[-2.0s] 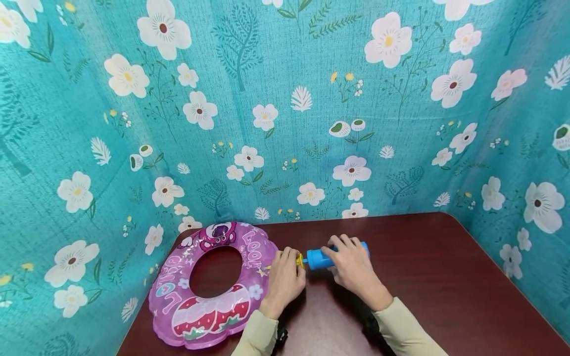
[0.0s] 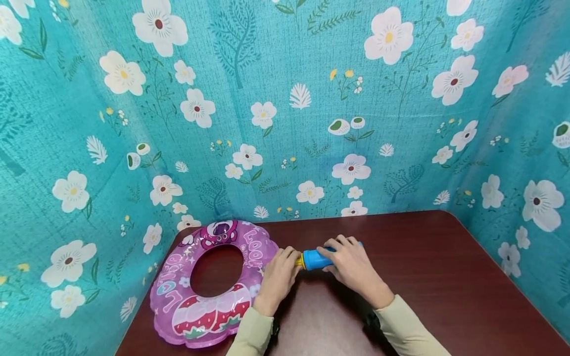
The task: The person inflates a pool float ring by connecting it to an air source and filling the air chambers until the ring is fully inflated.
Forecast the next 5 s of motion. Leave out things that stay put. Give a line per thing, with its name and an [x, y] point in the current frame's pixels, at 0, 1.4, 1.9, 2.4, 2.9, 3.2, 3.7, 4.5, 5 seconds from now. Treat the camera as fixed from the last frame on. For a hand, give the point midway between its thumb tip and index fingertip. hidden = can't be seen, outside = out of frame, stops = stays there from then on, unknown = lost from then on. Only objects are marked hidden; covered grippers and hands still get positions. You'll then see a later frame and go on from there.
blue hand pump with yellow nozzle: [322, 257] [342, 256] [328, 254] [335, 254] [322, 255] [327, 255] [335, 254] [345, 248] [329, 254]
right hand: [326, 259] [349, 257] [330, 256] [340, 255] [325, 257] [332, 256] [342, 254] [355, 247] [333, 255]

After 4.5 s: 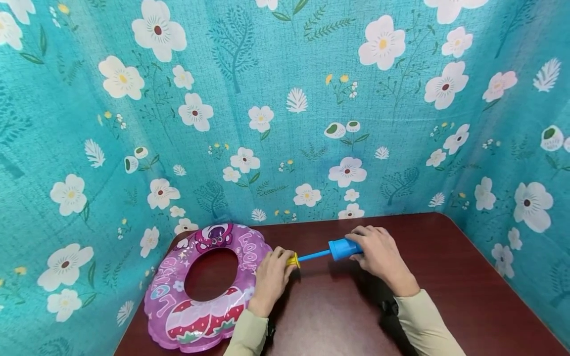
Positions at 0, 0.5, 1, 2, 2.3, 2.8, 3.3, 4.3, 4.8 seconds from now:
blue hand pump with yellow nozzle: [342, 249] [326, 256] [342, 250] [334, 254] [333, 254] [324, 258] [334, 257] [333, 254] [322, 255]
right hand: [352, 248] [330, 257] [352, 250] [340, 254] [338, 255] [328, 259] [339, 257] [338, 255] [326, 257]

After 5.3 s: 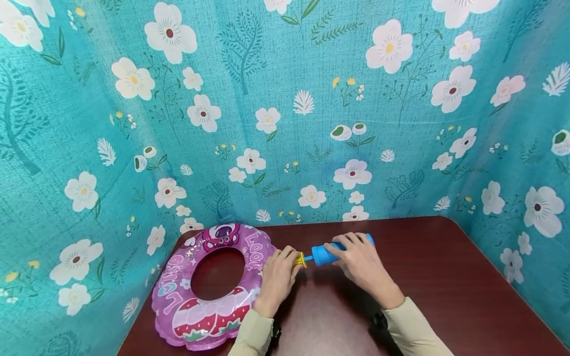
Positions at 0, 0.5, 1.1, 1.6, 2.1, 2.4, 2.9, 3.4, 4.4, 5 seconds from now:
blue hand pump with yellow nozzle: [330, 253] [335, 251] [325, 255] [342, 256] [322, 258] [334, 253] [324, 257] [337, 253] [342, 253] [324, 260]
right hand: [333, 255] [341, 253] [329, 258] [351, 256] [325, 260] [339, 255] [327, 259] [343, 252] [347, 254] [327, 262]

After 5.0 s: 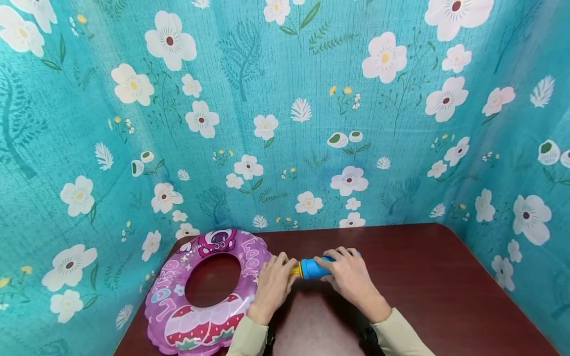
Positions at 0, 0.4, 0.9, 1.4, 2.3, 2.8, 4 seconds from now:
blue hand pump with yellow nozzle: [321, 266] [340, 258] [320, 265] [343, 255] [339, 258] [321, 263] [318, 265]
right hand: [324, 267] [346, 260] [321, 267] [351, 255] [348, 258] [325, 265] [322, 267]

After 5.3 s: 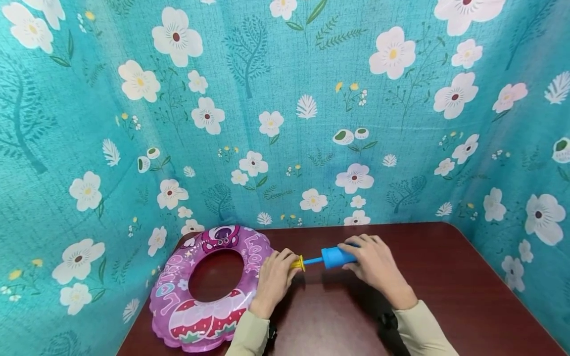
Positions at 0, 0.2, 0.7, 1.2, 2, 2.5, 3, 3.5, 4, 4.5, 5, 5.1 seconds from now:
blue hand pump with yellow nozzle: [338, 256] [343, 255] [325, 262] [350, 254] [324, 261] [346, 254] [323, 261] [345, 253] [327, 260] [346, 255] [335, 258] [331, 259]
right hand: [346, 258] [352, 256] [328, 264] [359, 255] [328, 263] [355, 254] [326, 263] [354, 255] [329, 263] [356, 256] [340, 260] [334, 262]

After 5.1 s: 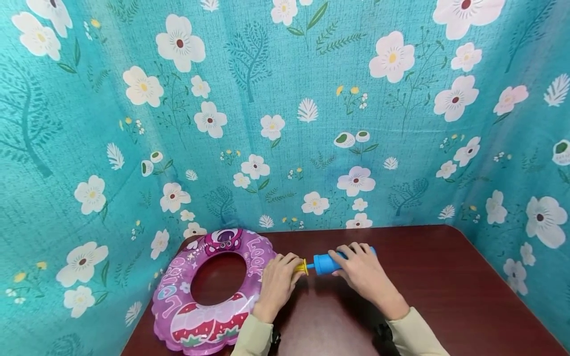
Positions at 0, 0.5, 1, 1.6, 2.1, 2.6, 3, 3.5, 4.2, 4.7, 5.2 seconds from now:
blue hand pump with yellow nozzle: [332, 262] [342, 261] [343, 262] [328, 265] [356, 256] [343, 260] [326, 263] [348, 258] [344, 260] [327, 265] [349, 257]
right hand: [336, 265] [349, 262] [350, 263] [333, 267] [369, 255] [349, 260] [329, 266] [358, 258] [351, 261] [329, 267] [359, 258]

